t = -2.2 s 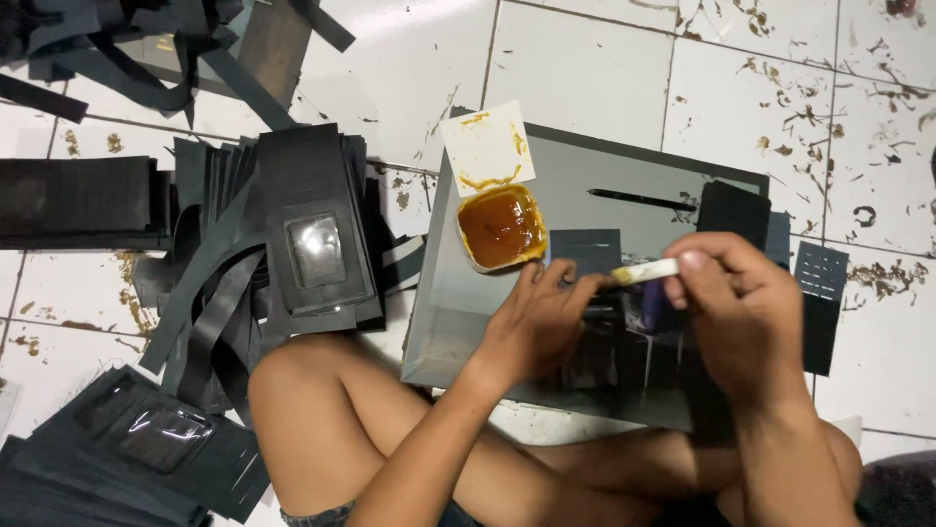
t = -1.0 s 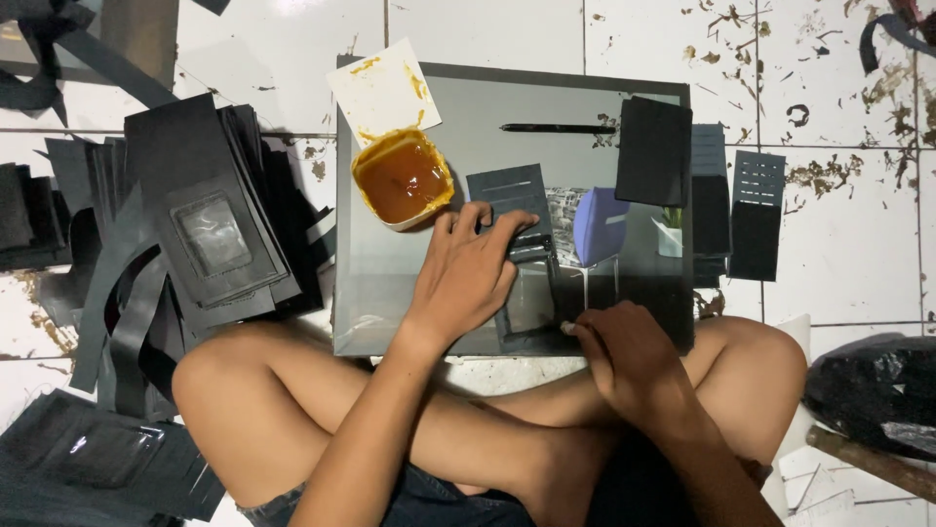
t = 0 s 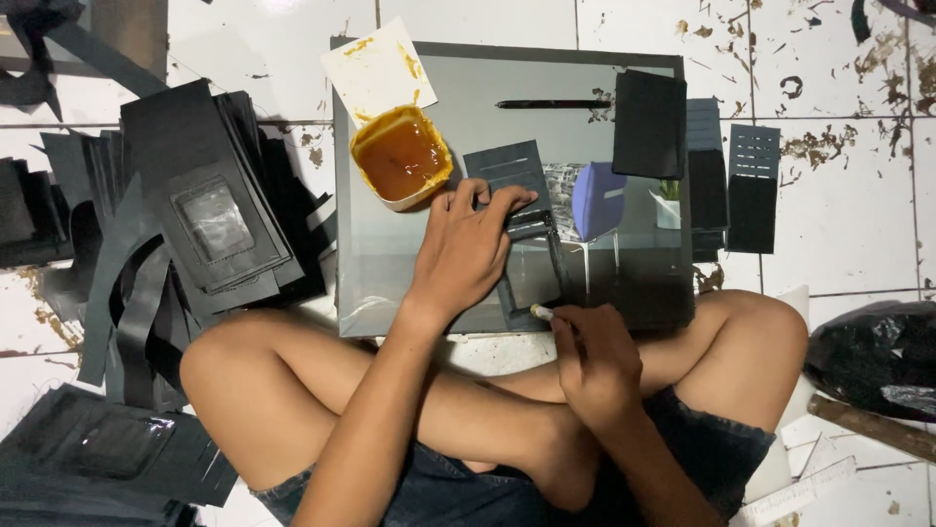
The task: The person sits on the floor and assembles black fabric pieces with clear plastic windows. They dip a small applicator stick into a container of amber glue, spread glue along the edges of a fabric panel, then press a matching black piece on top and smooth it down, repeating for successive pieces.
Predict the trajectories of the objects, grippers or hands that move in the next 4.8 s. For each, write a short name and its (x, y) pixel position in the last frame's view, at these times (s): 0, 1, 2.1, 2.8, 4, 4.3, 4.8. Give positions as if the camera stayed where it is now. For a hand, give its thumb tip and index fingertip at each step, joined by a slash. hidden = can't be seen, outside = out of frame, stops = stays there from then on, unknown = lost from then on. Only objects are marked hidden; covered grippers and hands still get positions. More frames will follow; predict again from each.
white glue applicator stick: (548, 315) (554, 331) (555, 326) (517, 200) (538, 172) (576, 258) (523, 270)
left hand: (499, 232)/(526, 191) (497, 230)/(528, 197) (499, 229)/(528, 196) (510, 239)/(517, 213) (497, 231)/(518, 183) (489, 229)/(520, 184) (479, 222)/(512, 182)
right hand: (557, 324)/(557, 314) (558, 332)/(554, 332) (559, 327)/(555, 320) (530, 214)/(537, 192) (569, 143)/(543, 165) (613, 241)/(607, 244) (524, 274)/(523, 264)

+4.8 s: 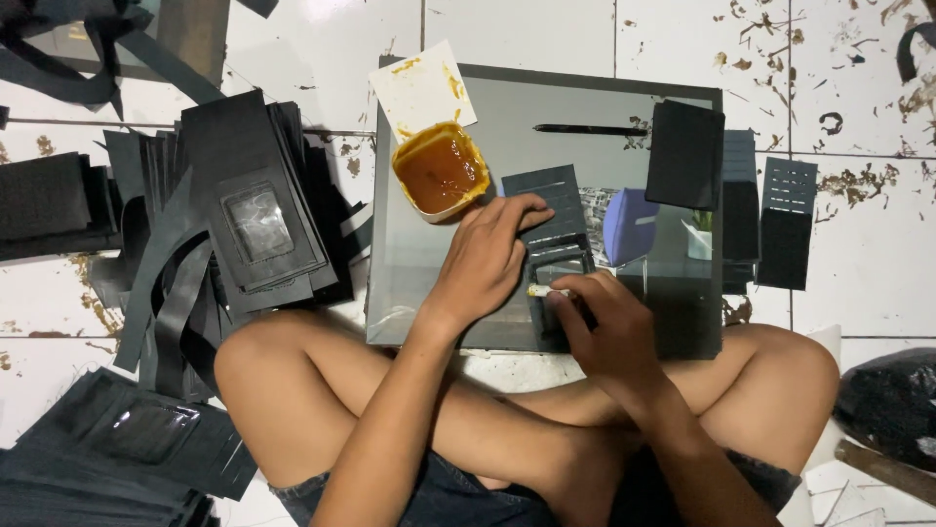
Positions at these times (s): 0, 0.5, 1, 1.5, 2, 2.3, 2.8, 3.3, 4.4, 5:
white glue applicator stick: (550, 291) (552, 331) (568, 289) (543, 286) (576, 354) (573, 322) (442, 189) (461, 203) (609, 351) (544, 369)
left hand: (509, 242)/(543, 206) (512, 239)/(543, 207) (500, 234)/(533, 204) (500, 235)/(533, 203) (502, 244)/(528, 208) (503, 242)/(530, 204) (517, 239)/(531, 224) (519, 247)/(529, 221) (523, 261)/(552, 228) (521, 261)/(552, 226)
right hand: (551, 295)/(551, 285) (556, 332)/(555, 324) (574, 292)/(573, 279) (544, 285)/(543, 281) (588, 360)/(583, 349) (594, 334)/(586, 319) (439, 183)/(444, 178) (465, 202)/(467, 200) (620, 367)/(629, 358) (548, 384)/(553, 375)

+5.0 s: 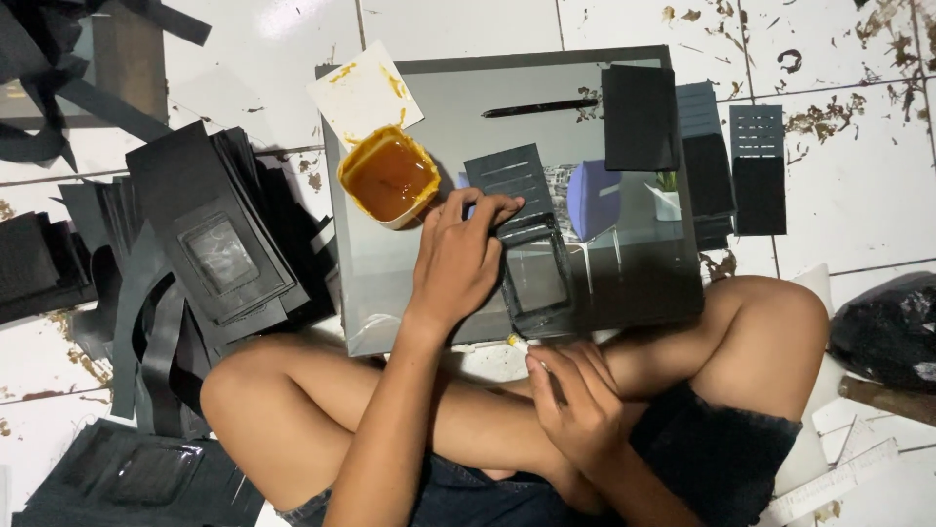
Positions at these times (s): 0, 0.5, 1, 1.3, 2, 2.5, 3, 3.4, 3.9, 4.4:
white glue applicator stick: (524, 347) (562, 331) (568, 327) (549, 333) (572, 324) (614, 298) (606, 231) (597, 201) (559, 105) (548, 117)
left hand: (486, 243)/(510, 203) (486, 243)/(510, 203) (487, 244)/(511, 206) (487, 243)/(509, 208) (486, 241)/(509, 208) (483, 247)/(512, 190) (466, 244)/(498, 213) (422, 287)/(430, 265) (424, 285)/(432, 264) (428, 291)/(434, 271)
right hand: (531, 361)/(533, 352) (572, 345)/(578, 340) (573, 343)/(579, 339) (558, 349)/(563, 339) (581, 341)/(586, 337) (633, 323)/(639, 309) (611, 253)/(623, 239) (600, 224)/(619, 206) (561, 128)/(567, 114) (325, 503)/(332, 519)

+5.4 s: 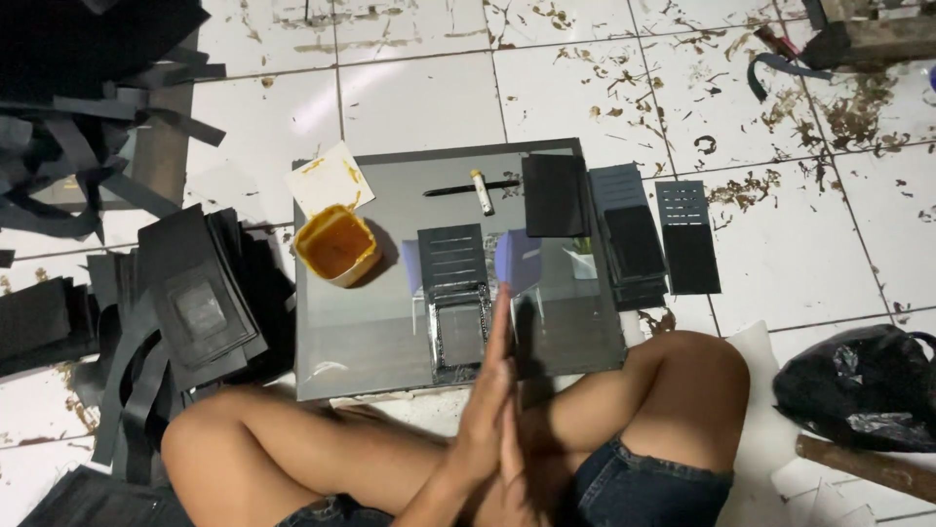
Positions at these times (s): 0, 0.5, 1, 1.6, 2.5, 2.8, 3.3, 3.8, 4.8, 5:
black rectangular fabric piece: (556, 196) (556, 196) (568, 188) (574, 204) (496, 419) (473, 431) (466, 356) (461, 318) stops
left hand: (503, 364)/(506, 292) (575, 275)/(583, 254) (585, 227)/(577, 226) (562, 260)/(561, 255) (434, 433)/(444, 430) (439, 438)/(439, 426) (434, 364)/(440, 365) (430, 315)/(430, 319) (434, 317)/(427, 325) (435, 318)/(427, 327)
right hand: (593, 381)/(577, 307) (607, 227)/(609, 213) (612, 230)/(608, 218) (596, 270)/(592, 274) (521, 424)/(520, 414) (503, 427)/(500, 421) (501, 345)/(496, 344) (496, 305)/(495, 309) stops

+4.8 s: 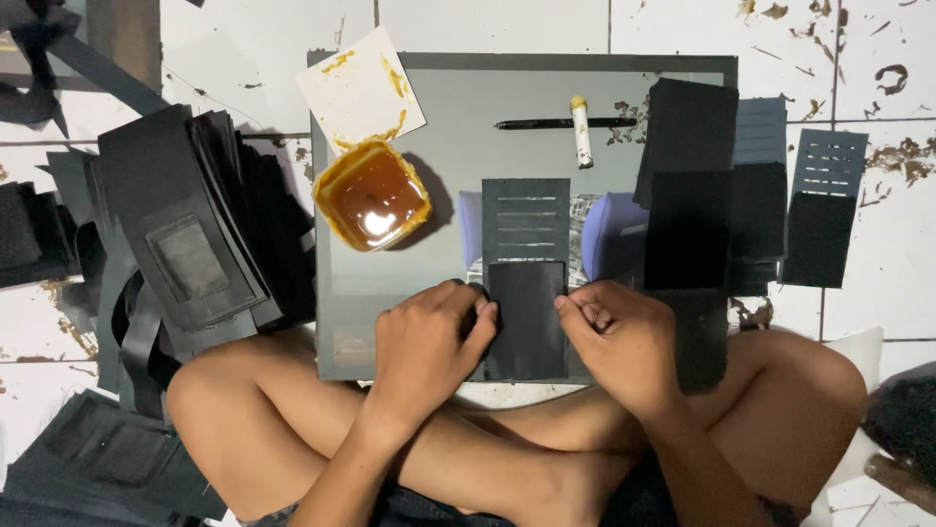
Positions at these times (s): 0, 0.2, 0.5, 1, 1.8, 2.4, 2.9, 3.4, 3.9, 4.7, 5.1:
left hand: (489, 313)/(478, 318) (490, 312)/(477, 319) (490, 314)/(475, 319) (491, 315)/(476, 319) (495, 315)/(476, 322) (498, 315)/(472, 325) (470, 307)/(496, 282) (470, 309)/(500, 275) (470, 308)/(496, 276) (457, 308)/(489, 274) (454, 315)/(480, 272)
right hand: (561, 304)/(567, 315) (559, 303)/(567, 315) (559, 303)/(567, 314) (559, 304)/(567, 315) (561, 305)/(570, 316) (558, 306)/(582, 320) (564, 303)/(560, 287) (578, 304)/(567, 264) (582, 305)/(570, 260) (528, 330)/(501, 323) (523, 415)/(500, 392)

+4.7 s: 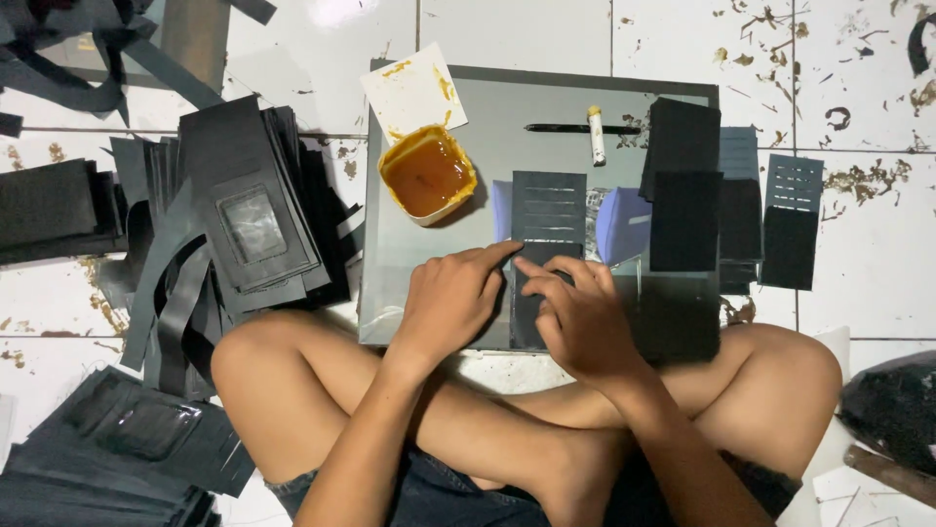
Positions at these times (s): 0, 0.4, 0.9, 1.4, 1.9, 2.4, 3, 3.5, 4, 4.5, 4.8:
left hand: (489, 272)/(515, 248) (488, 276)/(511, 242) (495, 271)/(518, 247) (501, 273)/(520, 251) (521, 285)/(517, 249) (513, 268)/(524, 250) (547, 265)/(571, 252) (541, 260)/(568, 255) stops
right hand: (546, 300)/(524, 291) (542, 375)/(522, 353) (519, 370)/(515, 307) (541, 380)/(538, 319) (543, 318)/(555, 274) (613, 307)/(602, 274) (586, 338)/(564, 295) (568, 350)/(547, 300) (569, 394)/(534, 344) (551, 370)/(524, 320) (553, 396)/(515, 346)

